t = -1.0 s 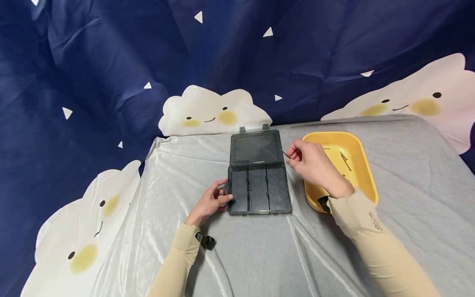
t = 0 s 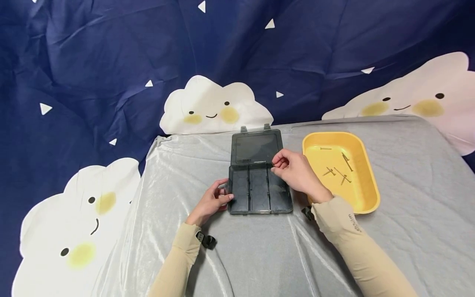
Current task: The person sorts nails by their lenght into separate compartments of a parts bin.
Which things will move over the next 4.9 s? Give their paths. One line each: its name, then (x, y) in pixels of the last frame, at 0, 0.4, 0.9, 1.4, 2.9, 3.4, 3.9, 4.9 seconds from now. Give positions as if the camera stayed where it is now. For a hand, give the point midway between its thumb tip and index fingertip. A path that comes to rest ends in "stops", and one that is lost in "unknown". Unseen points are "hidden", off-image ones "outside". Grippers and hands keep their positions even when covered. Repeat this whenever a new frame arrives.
long dark nail: (272, 166) (267, 170) (263, 175) (261, 178) (262, 181) stops
right hand: (279, 167) (274, 170) (270, 176) (269, 179) (279, 169) (296, 168) (325, 166) (342, 176)

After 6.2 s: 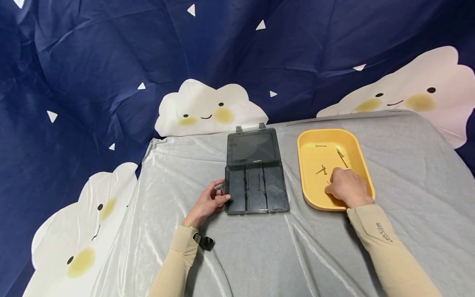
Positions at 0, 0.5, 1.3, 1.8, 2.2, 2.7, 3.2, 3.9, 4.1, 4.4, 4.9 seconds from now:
long dark nail: (329, 183) (328, 176) (327, 164) (327, 166) (327, 166) (329, 165) (327, 162) (322, 158) (318, 157) (312, 158) (301, 160)
short dark nail: hidden hidden (324, 182) (342, 197) stops
right hand: (337, 188) (336, 184) (334, 166) (334, 168) (334, 168) (334, 167) (332, 164) (325, 161) (322, 160) (316, 161) (305, 163)

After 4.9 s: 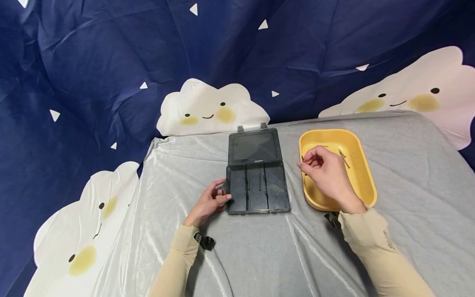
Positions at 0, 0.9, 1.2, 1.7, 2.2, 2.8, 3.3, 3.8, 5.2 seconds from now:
long dark nail: (303, 160) (273, 175) (267, 180) (261, 186) (258, 190) (252, 194) stops
right hand: (307, 163) (278, 176) (273, 182) (267, 188) (265, 189) (274, 182) (281, 171) (289, 164) (336, 162)

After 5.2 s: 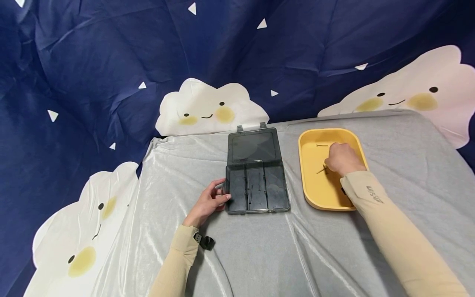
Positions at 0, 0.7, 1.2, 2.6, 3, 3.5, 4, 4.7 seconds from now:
long dark nail: hidden hidden hidden (332, 164) (330, 162) (330, 159) (331, 155) (326, 151)
right hand: (336, 161) (343, 160) (343, 163) (337, 171) (337, 167) (335, 164) (337, 159) (334, 156)

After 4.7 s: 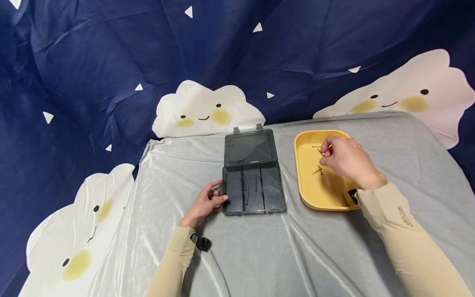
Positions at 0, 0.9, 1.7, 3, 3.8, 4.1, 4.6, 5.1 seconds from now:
long dark nail: (321, 152) (298, 156) (280, 167) (260, 189) (255, 194) stops
right hand: (329, 157) (308, 160) (287, 170) (267, 188) (262, 193) (274, 183) (313, 176) (336, 174)

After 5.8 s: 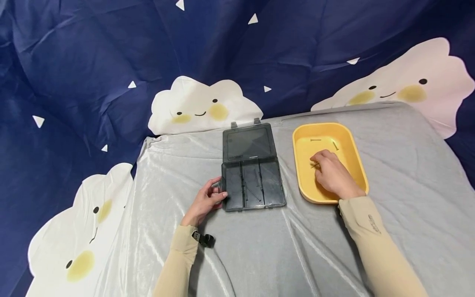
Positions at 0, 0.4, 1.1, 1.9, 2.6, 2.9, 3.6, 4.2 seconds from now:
short dark nail: (318, 164) hidden hidden (313, 170) (308, 163) (304, 160) (290, 158) (281, 158)
right hand: (320, 164) (318, 168) (320, 173) (319, 170) (315, 165) (310, 161) (296, 158) (287, 157)

